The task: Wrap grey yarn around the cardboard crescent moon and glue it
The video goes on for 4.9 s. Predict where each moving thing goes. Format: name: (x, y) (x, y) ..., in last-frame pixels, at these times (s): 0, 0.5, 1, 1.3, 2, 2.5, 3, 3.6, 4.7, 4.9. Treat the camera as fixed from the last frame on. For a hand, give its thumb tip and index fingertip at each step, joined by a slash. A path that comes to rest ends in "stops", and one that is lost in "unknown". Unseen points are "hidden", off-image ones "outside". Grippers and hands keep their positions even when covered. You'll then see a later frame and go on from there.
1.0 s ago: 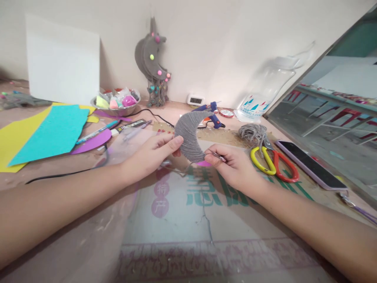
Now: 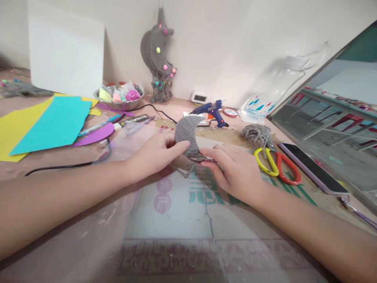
grey yarn-wrapped crescent moon: (186, 134) (186, 135) (185, 134) (186, 135) (185, 135) (187, 135) (196, 131) stops
small metal thread snips: (201, 158) (201, 158) (201, 159) (204, 158) (200, 159) (215, 154) (220, 156) (215, 156) (224, 148) (226, 144)
left hand: (192, 142)/(191, 154) (191, 143)/(190, 155) (192, 143)/(190, 154) (192, 143)/(189, 154) (191, 144)/(186, 157) (191, 142)/(190, 155) (197, 152)/(187, 164) (195, 152)/(186, 164) (194, 149)/(184, 162) (193, 148)/(182, 161)
right hand: (204, 162)/(202, 154) (204, 163)/(201, 156) (205, 162)/(201, 156) (204, 162)/(202, 152) (202, 164)/(200, 156) (205, 156)/(203, 150) (205, 154)/(208, 163) (196, 161)/(203, 152) (210, 145)/(209, 154) (214, 141)/(213, 143)

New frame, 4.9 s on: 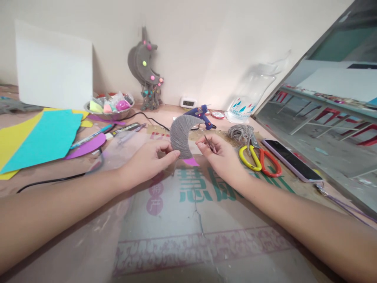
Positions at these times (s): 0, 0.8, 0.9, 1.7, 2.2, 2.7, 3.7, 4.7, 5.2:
grey yarn-wrapped crescent moon: (180, 134) (184, 136) (183, 137) (196, 150) (175, 136) (177, 144) (175, 141) stops
small metal thread snips: (210, 145) (204, 154) (203, 156) (206, 161) (208, 150) (201, 159) (196, 151) (195, 149) (198, 157)
left hand: (180, 151)/(171, 164) (181, 147)/(175, 159) (179, 145)/(171, 157) (186, 164)/(184, 164) (180, 146)/(171, 152) (186, 155)/(166, 171) (182, 148)/(172, 162) (181, 148)/(176, 157) (183, 149)/(171, 160)
right hand: (199, 143)/(199, 145) (192, 154)/(200, 163) (190, 155)/(197, 165) (197, 162)/(185, 154) (196, 149)/(186, 148) (189, 159)/(189, 165) (196, 156)/(190, 149) (196, 153)/(192, 147) (183, 161)/(187, 166)

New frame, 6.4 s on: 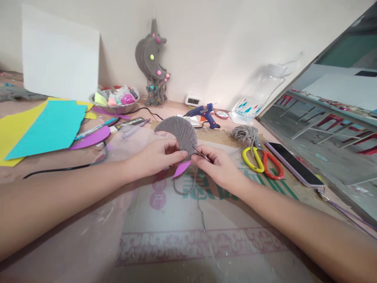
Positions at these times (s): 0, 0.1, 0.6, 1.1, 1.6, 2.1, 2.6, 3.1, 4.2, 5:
right hand: (191, 156)/(193, 163) (192, 155)/(193, 162) (192, 157)/(193, 162) (200, 159)/(195, 150) (199, 159)/(194, 152) stops

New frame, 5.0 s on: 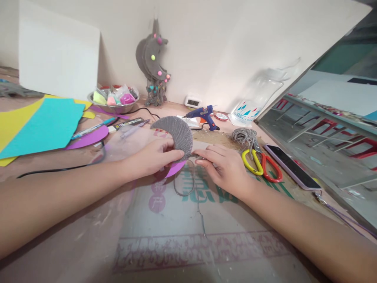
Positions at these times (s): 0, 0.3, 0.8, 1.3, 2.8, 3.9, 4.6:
grey yarn-wrapped crescent moon: (181, 135) (182, 135) (183, 137) (183, 136) (189, 140) (188, 140) (186, 138)
small metal thread snips: (199, 157) (200, 156) (200, 157) (199, 158) (207, 155) (206, 158) (204, 154)
left hand: (185, 152)/(175, 161) (186, 152)/(175, 161) (183, 150)/(174, 160) (183, 150)/(178, 160) (193, 157)/(186, 163) (190, 157)/(180, 165) (190, 155)/(176, 163)
right hand: (199, 161)/(193, 154) (197, 161)/(193, 151) (197, 160)/(193, 153) (197, 161)/(193, 153) (192, 155)/(197, 162) stops

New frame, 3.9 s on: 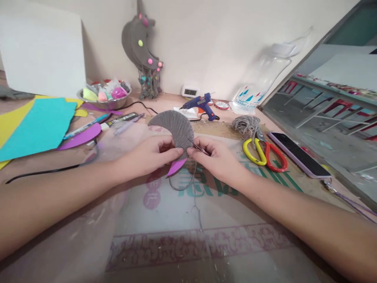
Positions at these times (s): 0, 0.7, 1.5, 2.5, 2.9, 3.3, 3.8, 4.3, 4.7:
grey yarn-wrapped crescent moon: (181, 131) (179, 129) (177, 128) (179, 128) (181, 125) (183, 129) (181, 124) (177, 124) (177, 124)
right hand: (187, 148)/(193, 156) (188, 147)/(190, 156) (188, 145)/(189, 151) (187, 148)/(190, 154) (188, 145)/(190, 151) (187, 149)/(187, 154) (185, 149)/(185, 154) (202, 150)/(195, 142) (198, 152)/(194, 144)

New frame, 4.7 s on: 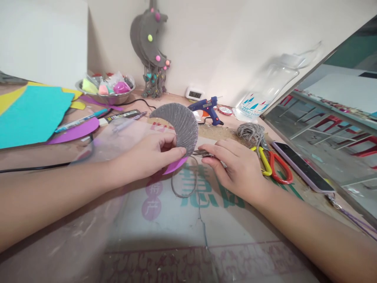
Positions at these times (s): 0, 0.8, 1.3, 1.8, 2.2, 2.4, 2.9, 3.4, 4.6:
small metal thread snips: (202, 153) (203, 152) (202, 155) (202, 153) (202, 155) (203, 154) (214, 148) (211, 154) (209, 153)
left hand: (186, 149)/(176, 159) (188, 150)/(179, 160) (188, 151)/(179, 160) (188, 150)/(179, 160) (188, 151)/(179, 160) (189, 151)/(179, 160) (197, 151)/(183, 159) (196, 153)/(186, 161) (193, 152)/(189, 161)
right hand: (205, 158)/(200, 150) (205, 158)/(199, 150) (205, 157)/(200, 151) (205, 158)/(200, 149) (203, 159)/(199, 150) (204, 159)/(198, 151) (196, 151)/(194, 152) (194, 158)/(200, 164) (194, 154)/(194, 158)

